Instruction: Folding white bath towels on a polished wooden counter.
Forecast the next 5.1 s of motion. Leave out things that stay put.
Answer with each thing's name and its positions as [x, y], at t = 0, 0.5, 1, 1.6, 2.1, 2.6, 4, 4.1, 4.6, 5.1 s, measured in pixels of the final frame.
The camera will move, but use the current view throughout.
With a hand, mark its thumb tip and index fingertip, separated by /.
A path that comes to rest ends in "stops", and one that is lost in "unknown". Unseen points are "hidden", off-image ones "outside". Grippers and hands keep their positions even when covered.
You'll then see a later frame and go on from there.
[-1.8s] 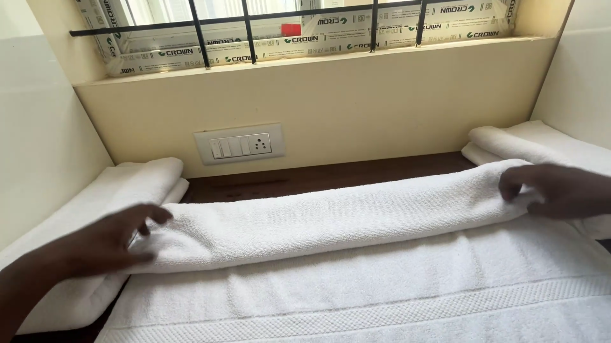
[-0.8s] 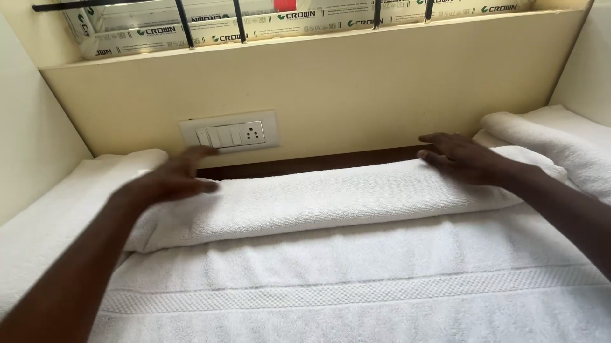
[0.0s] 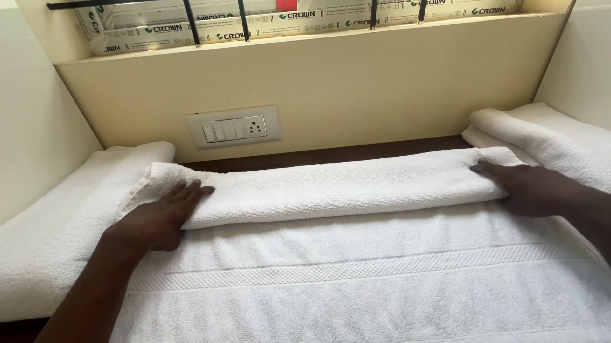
left hand: [176, 232]/[211, 188] [320, 194]/[305, 158] [267, 185]/[244, 169] [237, 189]/[214, 170] [205, 191]/[199, 173] [195, 178]/[187, 186] [284, 195]/[270, 172] [283, 197]/[269, 174] [224, 190]/[208, 177] [261, 195]/[251, 176]
right hand: [493, 200]/[474, 166] [342, 174]/[350, 151] [417, 170]/[419, 155] [443, 167]/[440, 156] [452, 170]/[455, 161] [454, 169]/[456, 160] [383, 189]/[385, 165] [387, 193]/[386, 167] [453, 172]/[458, 155] [400, 184]/[403, 158]

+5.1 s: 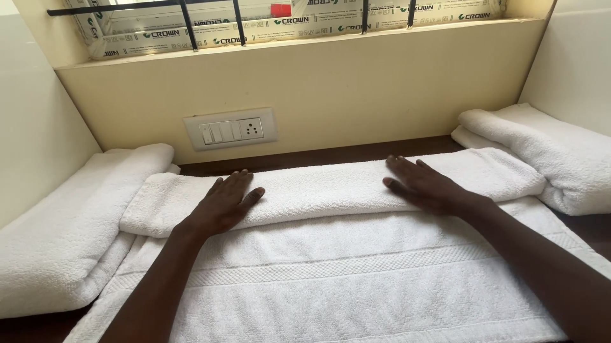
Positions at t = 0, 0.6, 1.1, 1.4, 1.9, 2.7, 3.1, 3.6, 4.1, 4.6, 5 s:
white bath towel: [336, 229] [332, 216] [332, 187] [327, 183] [330, 211] [326, 219] [333, 217] stops
left hand: [257, 192]/[246, 174] [207, 195]/[212, 164] [201, 164]/[200, 134] [171, 175]/[172, 147] [129, 250]/[157, 207] [255, 204]/[244, 185] [201, 208]/[182, 189] [214, 215]/[209, 185] [222, 214]/[223, 200] [235, 224]/[233, 197] [189, 259]/[215, 217]
right hand: [394, 178]/[396, 153] [421, 170]/[408, 143] [419, 148]/[418, 123] [446, 151]/[444, 127] [481, 217]/[460, 171] [402, 196]/[415, 170] [463, 195]/[468, 169] [451, 204]/[443, 174] [448, 212]/[431, 190] [453, 218]/[440, 186] [463, 229]/[443, 193]

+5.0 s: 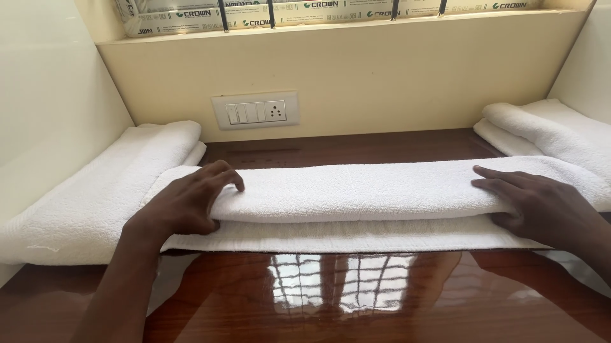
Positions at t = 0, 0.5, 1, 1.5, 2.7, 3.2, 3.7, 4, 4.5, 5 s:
white bath towel: [361, 201] [360, 205] [357, 209] [362, 209] [344, 96] [348, 197] [360, 198] [357, 207] [350, 208] [346, 207]
left hand: [216, 228]/[242, 190] [232, 234]/[227, 208] [267, 217]/[263, 182] [226, 218]/[234, 197] [130, 115]/[122, 87] [114, 214]/[137, 188] [200, 182]/[153, 160] [170, 179]/[135, 166] [188, 170]/[150, 164] [167, 156]/[148, 156]
right hand: [492, 223]/[475, 184] [507, 225]/[502, 201] [456, 263]/[436, 202] [512, 208]/[508, 194] [530, 132]/[535, 101] [542, 208]/[502, 165] unknown

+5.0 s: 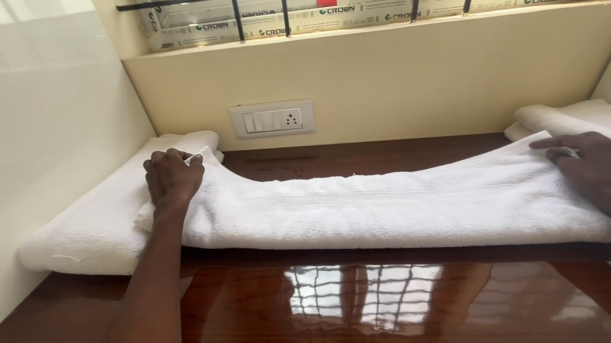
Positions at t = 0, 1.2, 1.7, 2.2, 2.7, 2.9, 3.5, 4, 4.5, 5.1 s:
white bath towel: [368, 210] [366, 215] [367, 213] [370, 210] [379, 210] [383, 208] [384, 213] [383, 210] [388, 210] [506, 176]
left hand: [198, 159]/[181, 159] [278, 183]/[264, 178] [229, 169]/[205, 163] [363, 214]/[355, 185] [392, 258]/[383, 198] [392, 256]/[382, 200] [213, 199]/[168, 183] [215, 203]/[173, 190] [248, 57]/[219, 58] [437, 218]/[425, 159]
right hand: [549, 155]/[530, 148] [500, 188]/[510, 172] [527, 178]/[528, 172] [572, 187]/outside [550, 190]/[577, 170] [530, 174]/[548, 147] [369, 164]/[380, 157] [378, 158]/[378, 157] [391, 146]/[376, 154] [558, 120]/[498, 112]

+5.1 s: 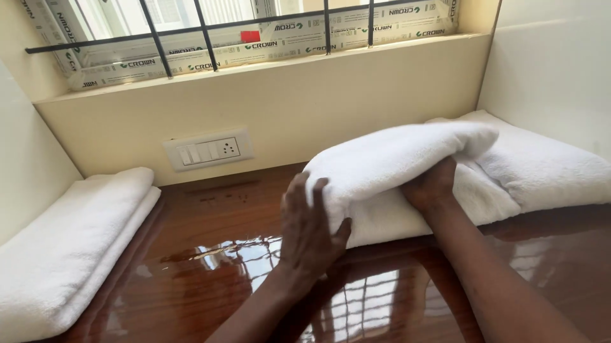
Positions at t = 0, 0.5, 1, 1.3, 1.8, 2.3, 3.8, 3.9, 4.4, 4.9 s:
white bath towel: [401, 181] [371, 182] [373, 195] [380, 197] [344, 186] [339, 185] [343, 198] [345, 200] [336, 206] [309, 189]
left hand: [352, 225]/[331, 176] [285, 213]/[267, 188] [289, 216]/[282, 180] [286, 215]/[284, 178] [263, 212]/[282, 176] [270, 219]/[281, 182] [320, 189]/[325, 174] [323, 189]/[324, 175] [401, 231]/[413, 186] [381, 158]/[378, 124]
right hand: [432, 132]/[393, 128] [468, 119]/[420, 129] [434, 156]/[429, 156] [435, 170]/[438, 147] [381, 160]/[406, 137] [381, 156]/[403, 153] [370, 164]/[384, 150] [373, 167]/[384, 152] [397, 156]/[387, 159] [433, 124]/[411, 118]

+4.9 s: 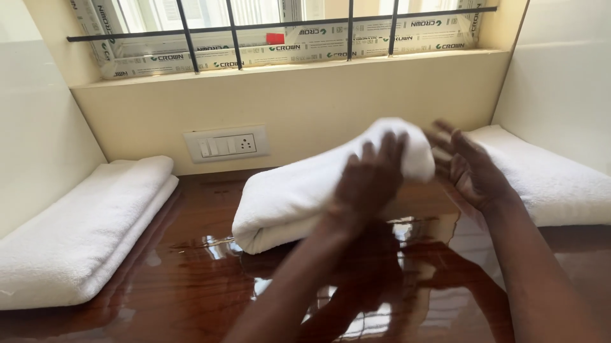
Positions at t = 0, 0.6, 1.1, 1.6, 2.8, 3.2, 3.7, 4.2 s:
white bath towel: [325, 191] [347, 249] [349, 241] [338, 224] [348, 210] [338, 209] [342, 204] [340, 221]
left hand: [396, 165]/[396, 132] [302, 169]/[287, 171] [371, 231]/[352, 215] [361, 304]/[388, 256] [297, 193]/[281, 175] [292, 195]/[275, 177] [260, 185]/[245, 192] [284, 187]/[276, 196]
right hand: [450, 136]/[428, 129] [384, 189]/[396, 172] [346, 184]/[327, 183] [343, 177]/[348, 169] [347, 190]/[354, 170] [351, 179]/[367, 163] [389, 187]/[423, 183] [381, 179]/[420, 179]

